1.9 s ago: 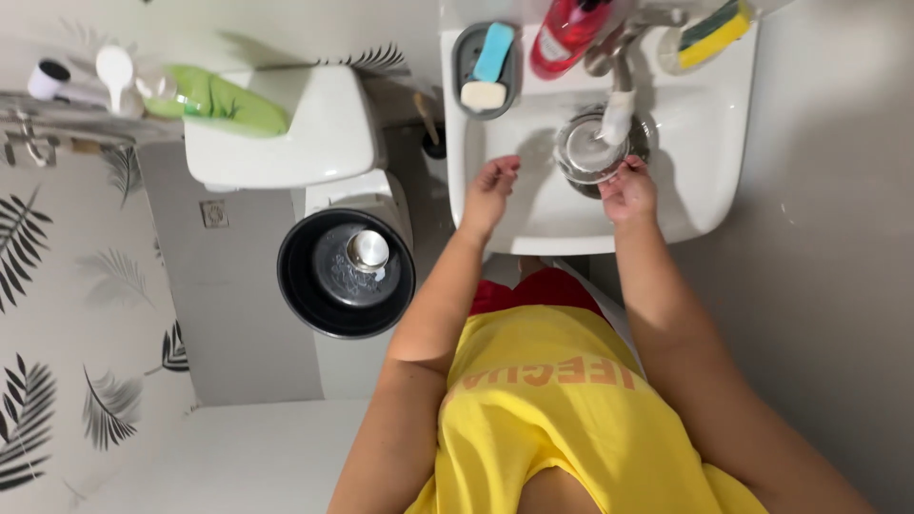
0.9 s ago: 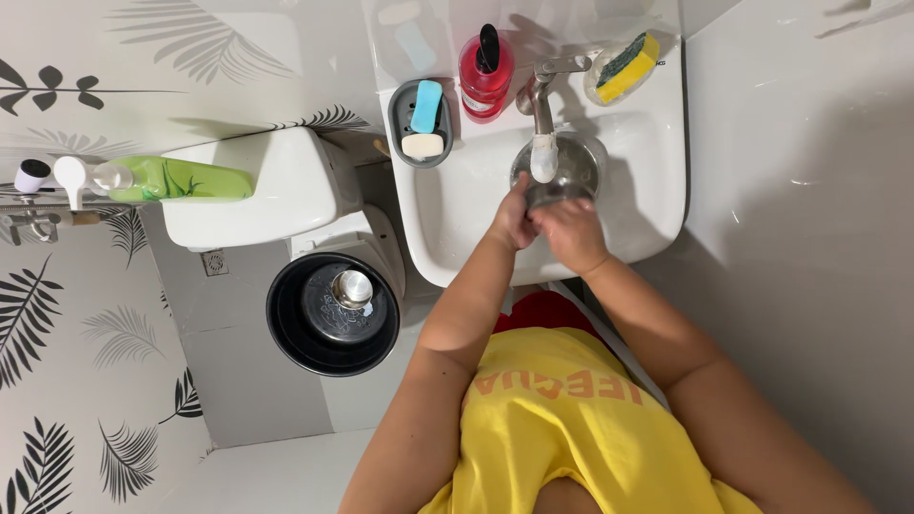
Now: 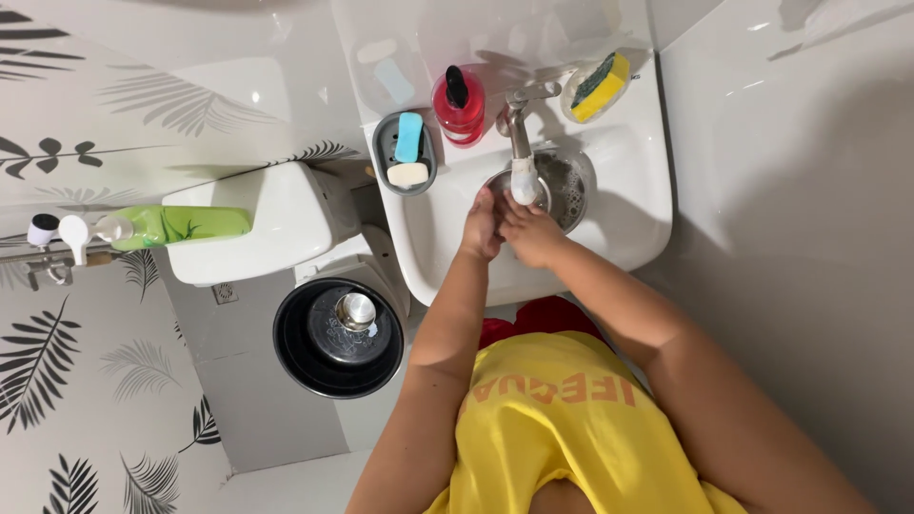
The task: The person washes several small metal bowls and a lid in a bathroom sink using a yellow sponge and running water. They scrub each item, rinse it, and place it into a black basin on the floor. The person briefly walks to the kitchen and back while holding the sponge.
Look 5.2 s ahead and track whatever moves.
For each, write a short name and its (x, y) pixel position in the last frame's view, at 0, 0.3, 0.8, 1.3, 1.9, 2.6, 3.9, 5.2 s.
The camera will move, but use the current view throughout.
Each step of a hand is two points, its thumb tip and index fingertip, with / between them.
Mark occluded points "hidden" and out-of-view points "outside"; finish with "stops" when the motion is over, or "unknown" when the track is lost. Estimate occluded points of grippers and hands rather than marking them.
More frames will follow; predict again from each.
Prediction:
small steel bowl: (514, 200) (521, 195) (536, 198) (517, 199) (529, 209) (485, 209) (534, 183) (503, 204)
left hand: (484, 185)/(499, 179) (485, 180)/(504, 176) (514, 190)/(523, 185) (479, 200)/(493, 194) (505, 193)/(520, 191) (460, 221)/(465, 186) (510, 176)/(514, 169) (473, 212)/(478, 178)
right hand: (523, 242)/(502, 221) (519, 229)/(507, 222) (569, 166)/(559, 165) (530, 189)/(544, 162) (527, 247)/(520, 234) (495, 259)/(479, 226) (521, 199)/(540, 159) (502, 242)/(501, 221)

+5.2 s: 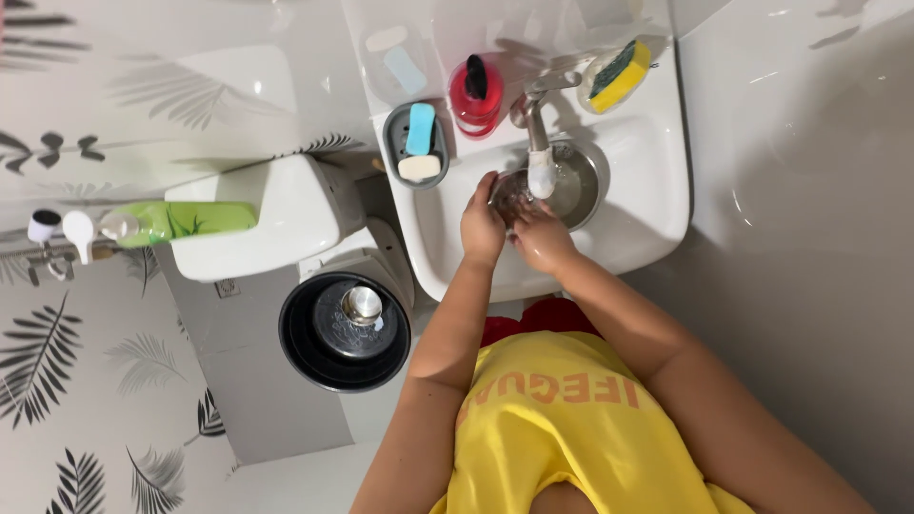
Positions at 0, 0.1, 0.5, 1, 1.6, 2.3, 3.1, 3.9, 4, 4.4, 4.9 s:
small steel bowl: (517, 200) (505, 205) (441, 217) (351, 321) (365, 306) stops
larger steel bowl: (560, 186) (560, 186) (560, 186) (560, 186) (560, 186) (568, 177) (550, 192) (556, 221) (550, 219) (562, 200) (532, 203)
left hand: (487, 208)/(491, 174) (486, 214)/(499, 181) (423, 216)/(414, 209) (357, 335)/(353, 344) (382, 315)/(374, 323) (470, 227)/(472, 221) (498, 205)/(496, 205) (513, 193)/(532, 204) (513, 182)/(545, 188) (515, 194)/(524, 192) (486, 201)/(498, 197)
right hand: (515, 239)/(513, 218) (507, 239)/(503, 223) (482, 205)/(487, 227) (384, 283)/(389, 290) (400, 286)/(403, 292) (553, 222)/(556, 221) (587, 207)/(588, 193) (573, 194)/(578, 202) (555, 221)/(562, 221) (519, 203)/(534, 174) (518, 238)/(512, 211)

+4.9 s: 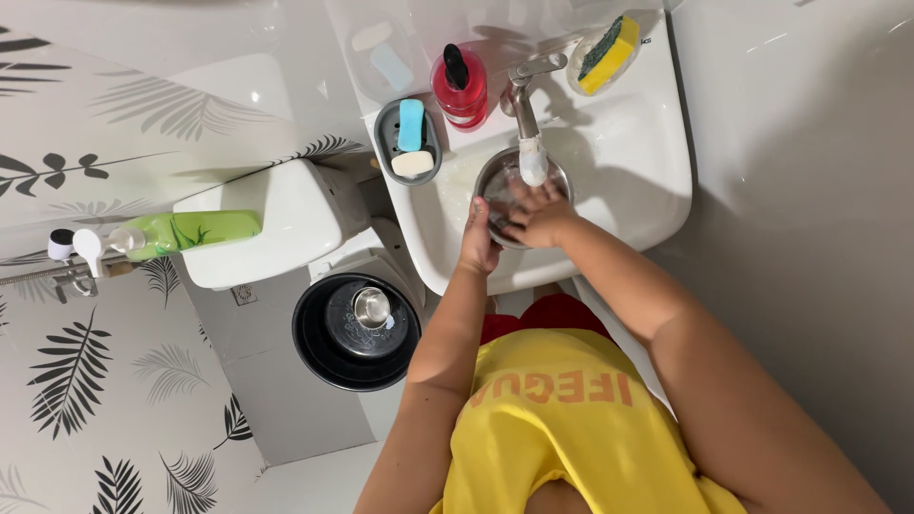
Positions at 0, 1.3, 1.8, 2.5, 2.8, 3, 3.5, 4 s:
larger steel bowl: (523, 196) (538, 190) (526, 197) (525, 187) (534, 191) (517, 188) (550, 186) (519, 184)
left hand: (476, 197)/(489, 192) (487, 194)/(501, 188) (486, 193)/(486, 183) (480, 188)/(486, 181) (484, 193)/(497, 186) (469, 195)/(480, 189) (498, 183)/(521, 181) (474, 198)/(480, 184)
right hand: (510, 232)/(505, 205) (502, 215)/(508, 187) (541, 217)/(543, 174) (527, 222)/(541, 208) (512, 225)/(502, 195) (536, 212)/(533, 192) (584, 196)/(564, 159) (554, 214)/(563, 165)

